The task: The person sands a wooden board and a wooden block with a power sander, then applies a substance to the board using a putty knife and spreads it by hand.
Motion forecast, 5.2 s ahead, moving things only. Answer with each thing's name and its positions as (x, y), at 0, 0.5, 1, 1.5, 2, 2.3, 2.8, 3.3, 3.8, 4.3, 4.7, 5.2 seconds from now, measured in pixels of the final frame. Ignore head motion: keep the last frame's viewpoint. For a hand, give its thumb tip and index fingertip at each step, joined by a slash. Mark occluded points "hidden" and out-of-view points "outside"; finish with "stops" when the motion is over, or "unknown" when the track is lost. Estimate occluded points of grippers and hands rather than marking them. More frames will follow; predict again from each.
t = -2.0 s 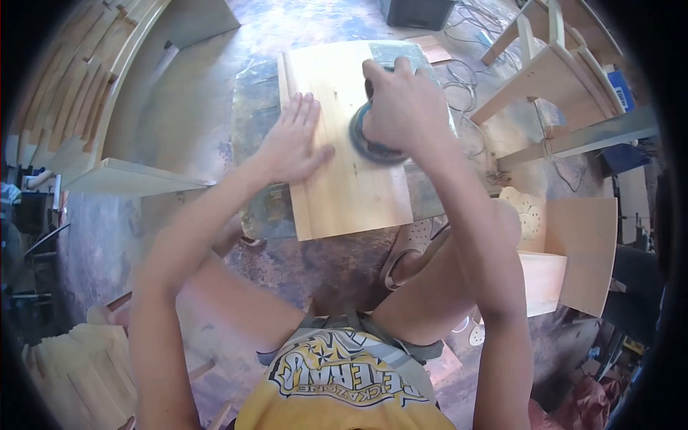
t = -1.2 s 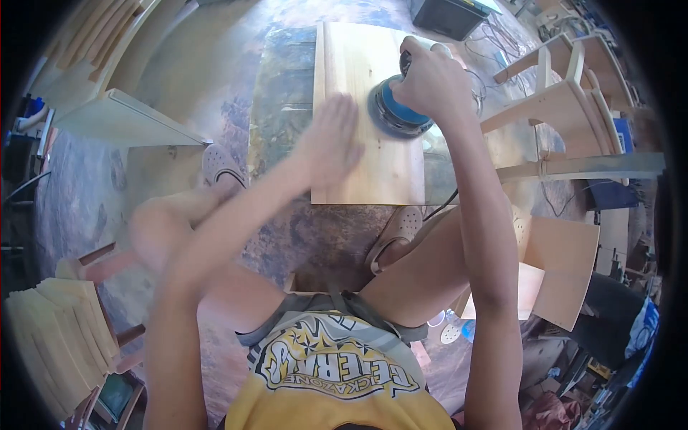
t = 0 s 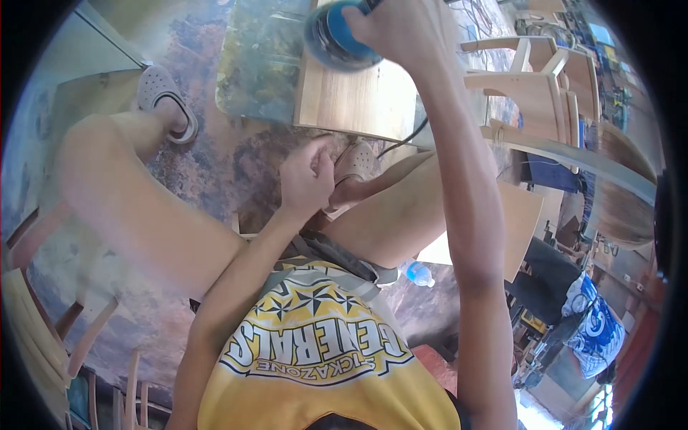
blue and black orbital power sander: (348, 28) (379, 108) (359, 116) (379, 85) (382, 70) (363, 55) (349, 38) (370, 45) outside (386, 67) outside outside
left hand: (327, 154)/(334, 136) (286, 125)/(289, 104) (273, 126)/(288, 108) (278, 121)/(278, 96) (304, 116)/(292, 88) (305, 116)/(294, 89) (305, 111)/(299, 89) (303, 95)/(298, 64) (374, 2)/outside (368, 92)/(342, 42) outside outside
right hand: (370, 7)/outside (389, 111)/(396, 75) (373, 128)/(377, 88) (394, 87)/(399, 53) (397, 74)/(399, 42) (379, 52)/(386, 22) (365, 33)/(372, 4) (381, 37)/(392, 12) outside (372, 72)/(376, 29) outside outside

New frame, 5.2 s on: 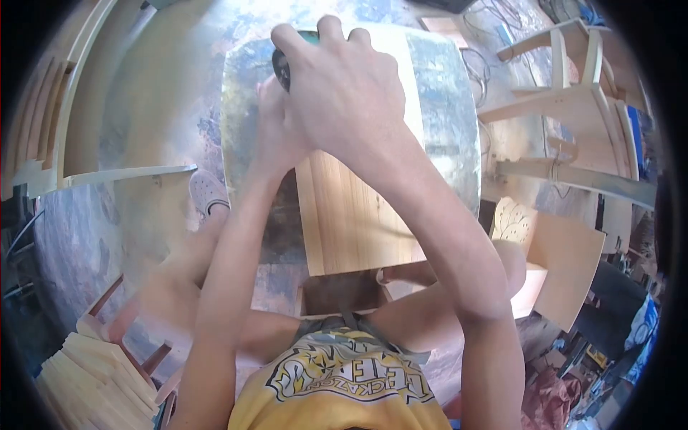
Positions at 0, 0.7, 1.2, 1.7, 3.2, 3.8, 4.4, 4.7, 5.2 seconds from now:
blue and black orbital power sander: (301, 73) (403, 21) (412, 86) (424, 156) (353, 42) (341, 42) (332, 29) (367, 37) (407, 147)
left hand: (337, 92)/(319, 66) (382, 77)/(352, 36) (394, 180)/(378, 134) (341, 60)/(325, 27) (298, 40)/(310, 25) (296, 37)/(297, 31) (293, 37)/(294, 30) (298, 38)/(305, 22) (320, 70)/(336, 41)
right hand: (297, 71)/(288, 34) outside (412, 48)/(412, 10) (434, 132)/(433, 82) (356, 15)/outside (348, 9)/outside outside (374, 7)/outside (420, 122)/(420, 91)

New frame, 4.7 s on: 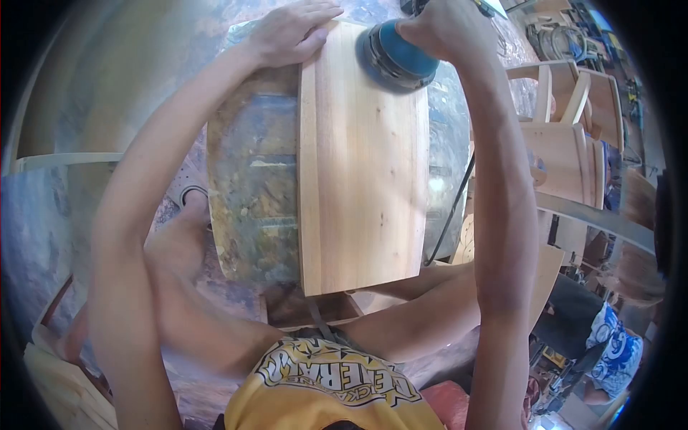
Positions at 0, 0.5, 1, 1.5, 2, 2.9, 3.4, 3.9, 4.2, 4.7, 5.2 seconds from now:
blue and black orbital power sander: (404, 49) (433, 173) (449, 225) (450, 103) (423, 75) (413, 223) (408, 224) (421, 194) (413, 166) (427, 129) (422, 182)
left hand: (322, 29)/(332, 14) (340, 70)/(361, 42) (350, 168)/(369, 112) (371, 154)/(348, 89) (372, 284)/(363, 224) (315, 159)/(367, 143) (322, 136)/(370, 128) (336, 135)/(375, 116) (341, 122)/(368, 102) (340, 108)/(359, 94) (353, 47)/(374, 18)
right hand: (426, 23)/(427, 5) (451, 152)/(457, 121) (461, 217)/(469, 180) (464, 79)/(472, 41) (427, 42)/(436, 19) (434, 207)/(439, 178) (427, 212)/(446, 179) (452, 179)/(471, 158) (452, 135)/(466, 119) (466, 99)/(471, 86) (455, 155)/(454, 122)

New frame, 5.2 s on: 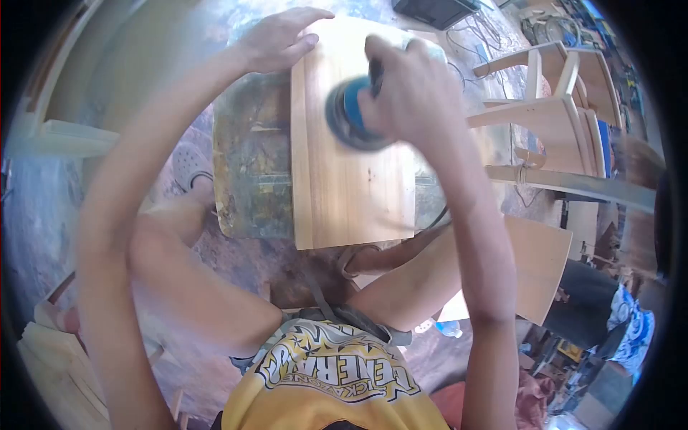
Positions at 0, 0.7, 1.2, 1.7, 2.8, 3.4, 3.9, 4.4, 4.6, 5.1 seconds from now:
blue and black orbital power sander: (362, 109) (406, 143) (403, 134) (361, 181) (350, 208) (353, 173) (367, 84) (382, 79) (377, 77) (376, 143)
left hand: (315, 34)/(330, 13) (323, 181)/(327, 133) (321, 181)/(329, 136) (313, 249)/(327, 203) (305, 233)/(301, 188) (296, 227)/(296, 185) (323, 165)/(323, 128) (389, 220)/(380, 164) (414, 210)/(413, 157) (333, 263)/(314, 247)
right hand: (382, 83)/(377, 62) (408, 120)/(419, 89) (403, 105)/(414, 79) (376, 167)/(374, 142) (367, 209)/(361, 185) (371, 168)/(365, 139) (375, 50)/(380, 31) (378, 57)/(378, 33) (372, 56)/(372, 32) (374, 122)/(381, 86)

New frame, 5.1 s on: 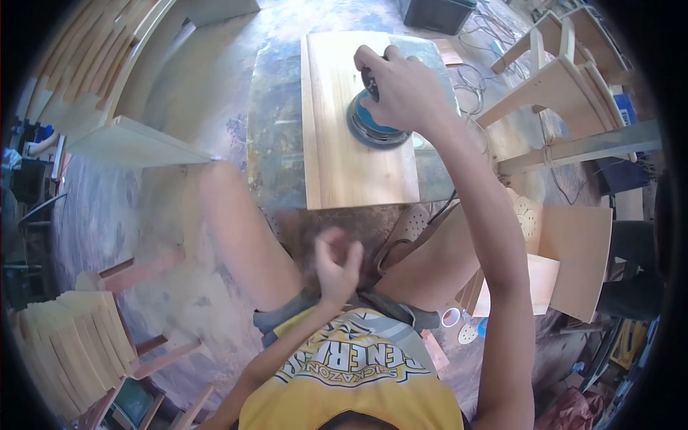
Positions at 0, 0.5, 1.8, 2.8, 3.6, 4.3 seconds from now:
blue and black orbital power sander: (377, 113) (423, 124) (450, 26) (149, 86) (139, 113) (152, 89)
light wooden board: (358, 118) (359, 120) (368, 116) (309, 59) (301, 70) (307, 63)
left hand: (357, 244)/(338, 228) (335, 191)/(304, 185) (342, 177)/(314, 148) (255, 115)/(241, 103) (249, 111)/(240, 101) (257, 114)/(249, 100)
right hand: (372, 94)/(369, 62) (421, 109)/(422, 74) (481, 0)/outside (138, 61)/(124, 41) (126, 87)/(125, 58) (136, 63)/(125, 46)

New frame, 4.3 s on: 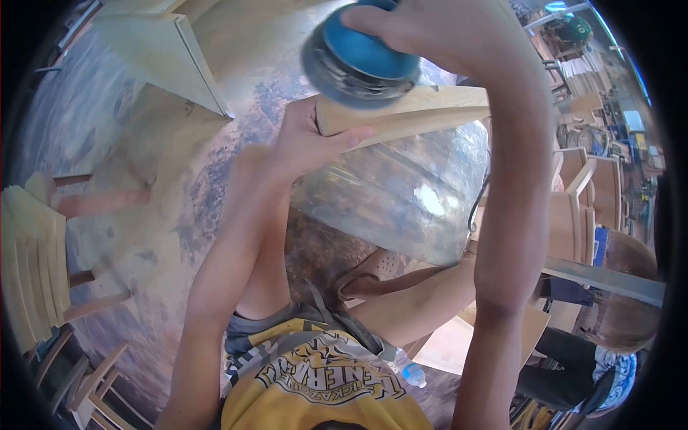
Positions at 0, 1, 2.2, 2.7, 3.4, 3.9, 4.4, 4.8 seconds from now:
blue and black orbital power sander: (363, 48) (462, 62) (474, 64) (495, 69) (524, 83) (517, 79) (533, 94) (502, 82)
light wooden board: (421, 110) (413, 111) (416, 112) (415, 113) (423, 110) (407, 111) (417, 112) (407, 108)
left hand: (367, 131)/(360, 108) (367, 129)/(361, 97) (359, 131)/(353, 101) (356, 135)/(350, 94) (341, 134)/(329, 100) (326, 129)/(306, 103) (334, 136)/(308, 104) (332, 134)/(301, 100)
right hand: (393, 8)/outside (475, 36)/(494, 10) (487, 34)/(500, 7) (509, 48)/(525, 33) (536, 63)/(545, 48) (528, 59)/(534, 42) (546, 75)/(552, 58) (514, 62)/(517, 31)

